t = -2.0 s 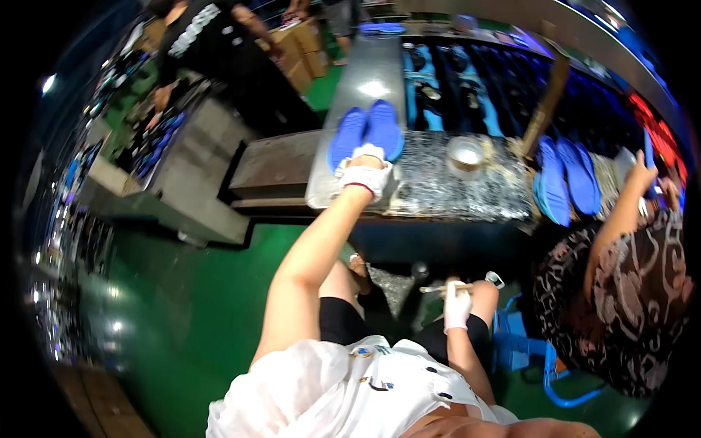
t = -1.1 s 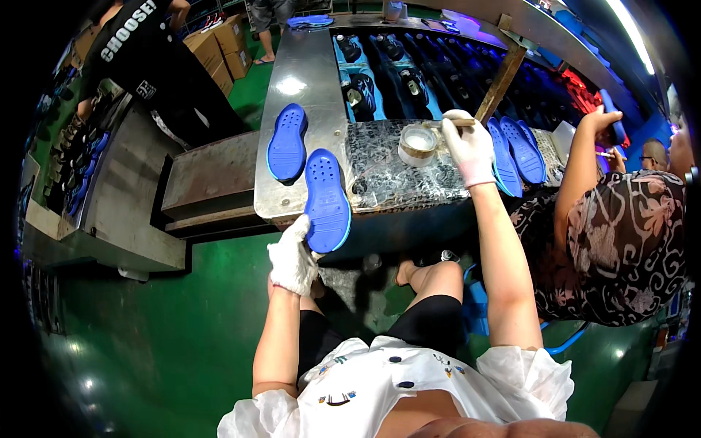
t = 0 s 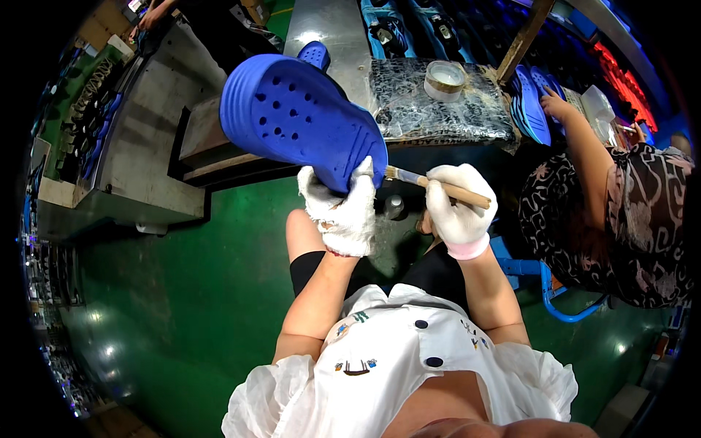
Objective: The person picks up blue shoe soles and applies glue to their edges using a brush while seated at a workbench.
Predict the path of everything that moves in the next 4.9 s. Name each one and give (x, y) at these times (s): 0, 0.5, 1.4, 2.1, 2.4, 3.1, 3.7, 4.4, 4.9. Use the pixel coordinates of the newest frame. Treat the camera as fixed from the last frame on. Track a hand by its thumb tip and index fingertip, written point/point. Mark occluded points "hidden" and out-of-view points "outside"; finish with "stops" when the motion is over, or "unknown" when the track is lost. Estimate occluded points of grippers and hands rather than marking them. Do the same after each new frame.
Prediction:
wooden-handled glue brush: (438, 187) (437, 192) (430, 216) (433, 215) (436, 217) (446, 199) (447, 201) (441, 207) (458, 198)
blue shoe sole: (306, 123) (305, 125) (557, 105) (533, 106) stops
blue shoe sole: (313, 57) (313, 57) (313, 57) (313, 57) (286, 86) (301, 130) (301, 139) (300, 145) (302, 146)
left hand: (363, 162)/(324, 157) (363, 163)/(329, 155) (556, 128)/(548, 130) (291, 88)/(262, 97) (264, 105)/(265, 119) (358, 165)/(316, 165) (361, 170)/(317, 162) stops
right hand: (431, 182)/(433, 180) (427, 187)/(430, 184) (436, 211)/(434, 215) (432, 210)/(431, 214) (437, 210)/(436, 213) (446, 199)/(446, 189) (440, 201)/(442, 194) (438, 204)/(440, 200) (449, 197)/(453, 190)

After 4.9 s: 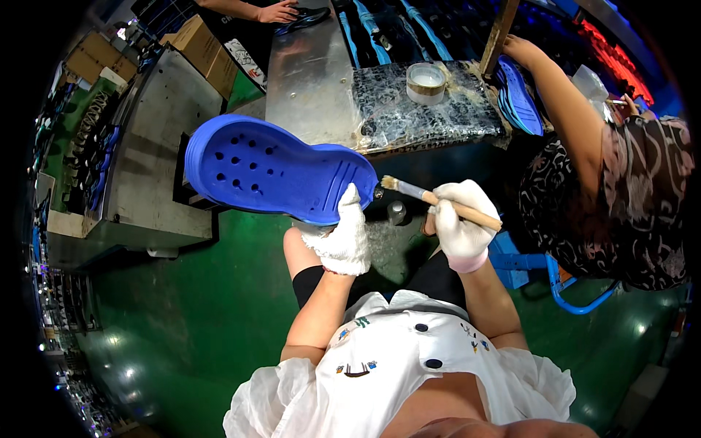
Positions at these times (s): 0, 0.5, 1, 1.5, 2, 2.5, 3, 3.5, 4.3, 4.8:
wooden-handled glue brush: (440, 203) (432, 210) (433, 214) (421, 218) (422, 221) (401, 223) (410, 228) (413, 223) (458, 75) (451, 57)
blue shoe sole: (282, 171) (260, 139) (375, 139) (516, 91) stops
blue shoe sole: hidden hidden hidden hidden hidden (325, 60) (325, 60) (329, 57) (332, 142) (331, 141)
blue shoe sole: hidden hidden hidden hidden hidden (285, 71) (285, 71) (289, 64) (280, 97) (280, 97)
left hand: (345, 187)/(304, 184) (270, 147)/(282, 147) (404, 163)/(397, 156) (521, 111)/(514, 117) (378, 248)/(374, 253) (390, 252)/(384, 251) (362, 179)/(355, 172) (345, 94)/(332, 85) (340, 196)/(329, 189) (310, 163)/(318, 160)
right hand: (432, 202)/(433, 195) (434, 206)/(432, 206) (430, 214)/(428, 210) (426, 215)/(424, 212) (417, 218)/(415, 215) (400, 221)/(396, 219) (408, 223)/(406, 219) (411, 223)/(409, 220) (464, 75)/(463, 73) (446, 55)/(448, 55)

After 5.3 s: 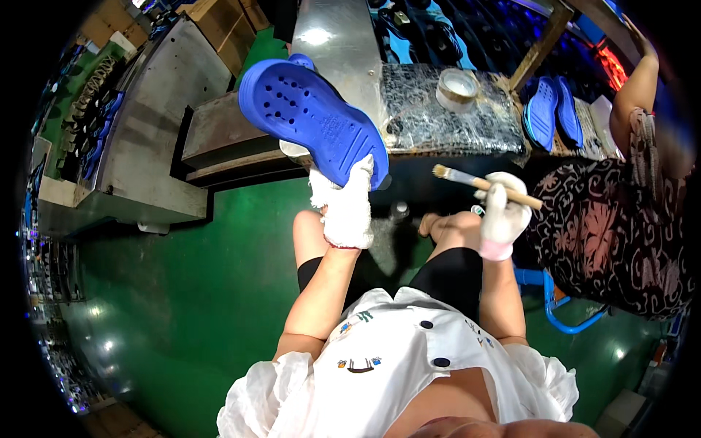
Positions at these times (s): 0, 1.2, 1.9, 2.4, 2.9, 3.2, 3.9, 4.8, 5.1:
wooden-handled glue brush: (486, 186) (446, 204) (467, 202) (454, 215) (462, 199) (449, 235) (422, 218) (428, 222) (460, 210)
blue shoe sole: (314, 123) (319, 137) (327, 115) (389, 102) (392, 173) (470, 159) (542, 112) stops
blue shoe sole: (300, 62) (300, 62) (300, 62) (300, 62) (300, 62) (300, 62) (300, 62) (259, 115) (267, 162)
left hand: (365, 159)/(333, 144) (385, 175)/(342, 155) (379, 154)/(355, 139) (417, 125)/(414, 128) (430, 213)/(410, 192) (480, 202)/(473, 185) (469, 115)/(466, 102) (270, 135)/(270, 142) (331, 168)/(295, 169)
right hand: (493, 182)/(492, 173) (440, 203)/(443, 201) (467, 194)/(462, 193) (452, 215)/(451, 206) (461, 207)/(462, 189) (437, 228)/(441, 216) (422, 226)/(424, 217) (436, 220)/(432, 216) (465, 210)/(462, 203)

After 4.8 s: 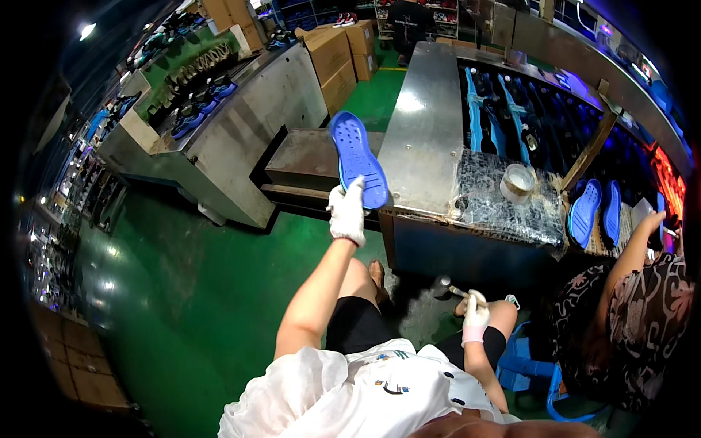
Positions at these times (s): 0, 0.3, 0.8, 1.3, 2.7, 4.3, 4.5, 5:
wooden-handled glue brush: (463, 295) (493, 280) (484, 279) (480, 283) (461, 306) (447, 305) (443, 309) (441, 310)
blue shoe sole: (358, 160) (358, 196) (389, 207) (386, 210) (389, 177) (583, 209) stops
left hand: (359, 179)/(356, 186) (401, 220)/(373, 212) (431, 243)/(403, 224) (432, 244)/(407, 224) (383, 198)/(402, 197) (428, 326)/(421, 323) (422, 327)/(421, 323) (425, 325)/(428, 316)
right hand: (471, 294)/(469, 290) (497, 281)/(496, 275) (478, 280)/(481, 273) (479, 281)/(479, 276) (462, 303)/(461, 302) (444, 307)/(444, 301) (438, 311)/(438, 305) (439, 313)/(439, 307)

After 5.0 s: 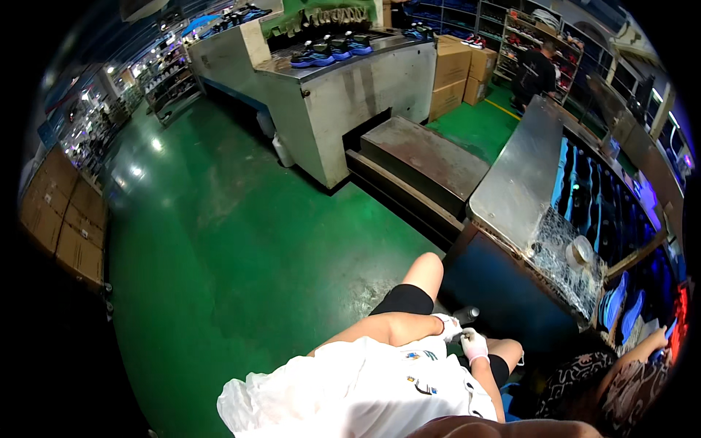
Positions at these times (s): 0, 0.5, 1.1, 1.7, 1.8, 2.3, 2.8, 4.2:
left hand: (446, 341)/(451, 335) (434, 335)/(433, 331) (435, 342)/(432, 336) (438, 341)/(430, 332) (438, 340)/(429, 332) (434, 341)/(428, 333) (450, 342)/(445, 333) (451, 346)/(448, 339)

